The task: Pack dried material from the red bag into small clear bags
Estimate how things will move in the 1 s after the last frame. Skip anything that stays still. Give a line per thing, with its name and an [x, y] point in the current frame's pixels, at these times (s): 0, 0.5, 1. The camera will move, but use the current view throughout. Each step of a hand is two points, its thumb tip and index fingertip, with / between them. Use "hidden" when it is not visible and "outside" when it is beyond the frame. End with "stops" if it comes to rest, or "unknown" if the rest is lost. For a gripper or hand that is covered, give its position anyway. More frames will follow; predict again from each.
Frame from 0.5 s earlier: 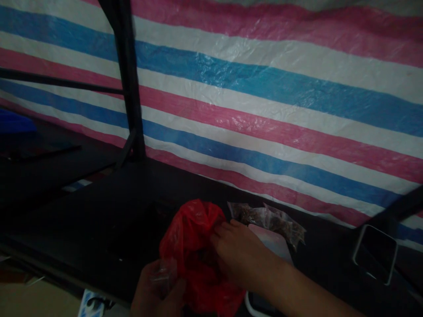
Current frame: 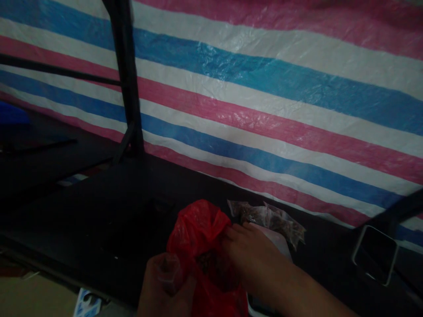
red plastic bag: [202, 255] [203, 251] [202, 247]
small clear zip bag: hidden [175, 262] [169, 254]
right hand: [228, 259]/[219, 252] [218, 258]/[210, 246] [220, 261]/[203, 243]

